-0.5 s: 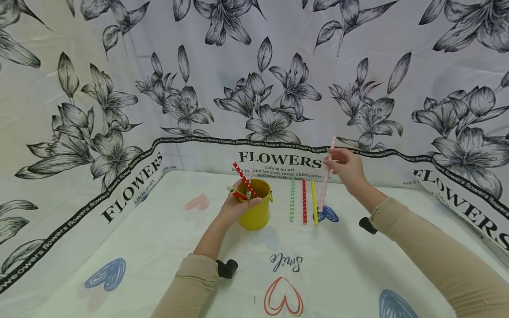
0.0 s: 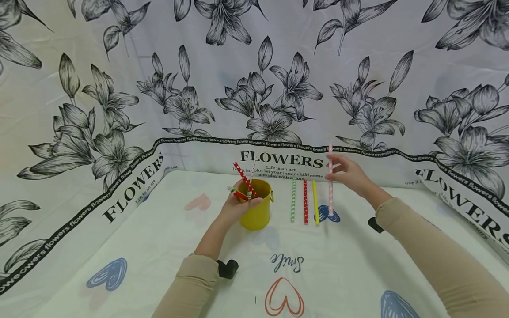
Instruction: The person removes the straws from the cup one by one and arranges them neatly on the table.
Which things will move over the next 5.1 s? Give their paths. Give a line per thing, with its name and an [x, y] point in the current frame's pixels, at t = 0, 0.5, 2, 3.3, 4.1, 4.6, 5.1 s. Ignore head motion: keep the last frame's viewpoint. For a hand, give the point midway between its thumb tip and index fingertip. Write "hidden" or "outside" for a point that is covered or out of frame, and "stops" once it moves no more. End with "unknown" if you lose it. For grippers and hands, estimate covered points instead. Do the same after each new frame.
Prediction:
pink paper straw: [331, 180] [329, 191] [331, 206] [335, 203] [336, 203] [332, 198] [332, 198]
right hand: [322, 165] [319, 178] [319, 200] [321, 203] [322, 202] [322, 200] [313, 183]

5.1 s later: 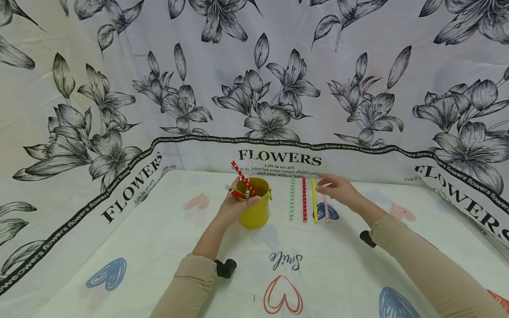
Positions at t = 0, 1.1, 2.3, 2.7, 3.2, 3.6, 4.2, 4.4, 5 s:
red straw with white spots: [244, 179] [244, 179] [267, 172] [280, 167] [302, 161] [318, 168] [331, 178] [333, 180] [336, 189]
right hand: [311, 182] [239, 167] [261, 165] [280, 152] [306, 143] [321, 148] [326, 158] [326, 161] [328, 175]

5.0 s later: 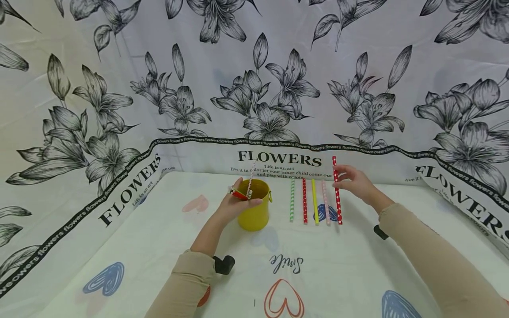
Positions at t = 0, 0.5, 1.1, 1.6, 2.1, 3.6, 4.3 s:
red straw with white spots: [337, 191] [336, 201] stops
right hand: [329, 176] [328, 188] [330, 200] [328, 204] [328, 204] [331, 199] [304, 179]

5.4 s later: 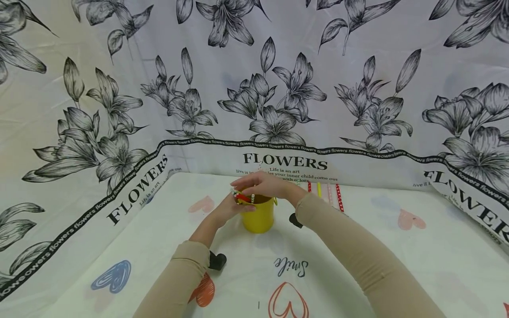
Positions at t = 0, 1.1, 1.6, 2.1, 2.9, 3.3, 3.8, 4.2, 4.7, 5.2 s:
red and white striped straw: [241, 195] [258, 182] [281, 182] [298, 169] [339, 179] [341, 188] [350, 191] [355, 200] [353, 204] [353, 208]
right hand: [231, 189] [248, 184] [273, 168] [297, 151] [337, 157] [336, 169] [344, 175] [348, 185] [346, 191] [344, 199]

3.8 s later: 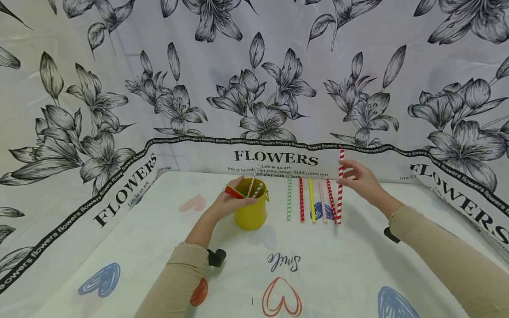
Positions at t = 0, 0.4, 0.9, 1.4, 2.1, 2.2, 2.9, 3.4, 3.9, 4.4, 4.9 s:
red and white striped straw: [340, 186] [345, 195] [343, 199] [343, 203] [345, 205] [346, 205] [345, 202] [341, 201] stops
right hand: [334, 171] [338, 180] [336, 187] [335, 194] [337, 205] [337, 204] [336, 202] [336, 200] [340, 200] [327, 201] [299, 197]

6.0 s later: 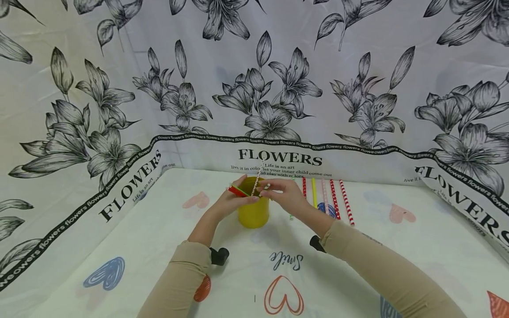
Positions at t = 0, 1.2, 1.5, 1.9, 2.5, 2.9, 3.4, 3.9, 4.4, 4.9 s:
dark green and white striped straw: [266, 188] [315, 204] [315, 217] [304, 236] [295, 257] [290, 260] stops
right hand: [254, 189] [317, 166] [306, 184] [298, 203] [285, 225] [283, 234] [282, 251] [282, 248] [269, 205] [227, 192]

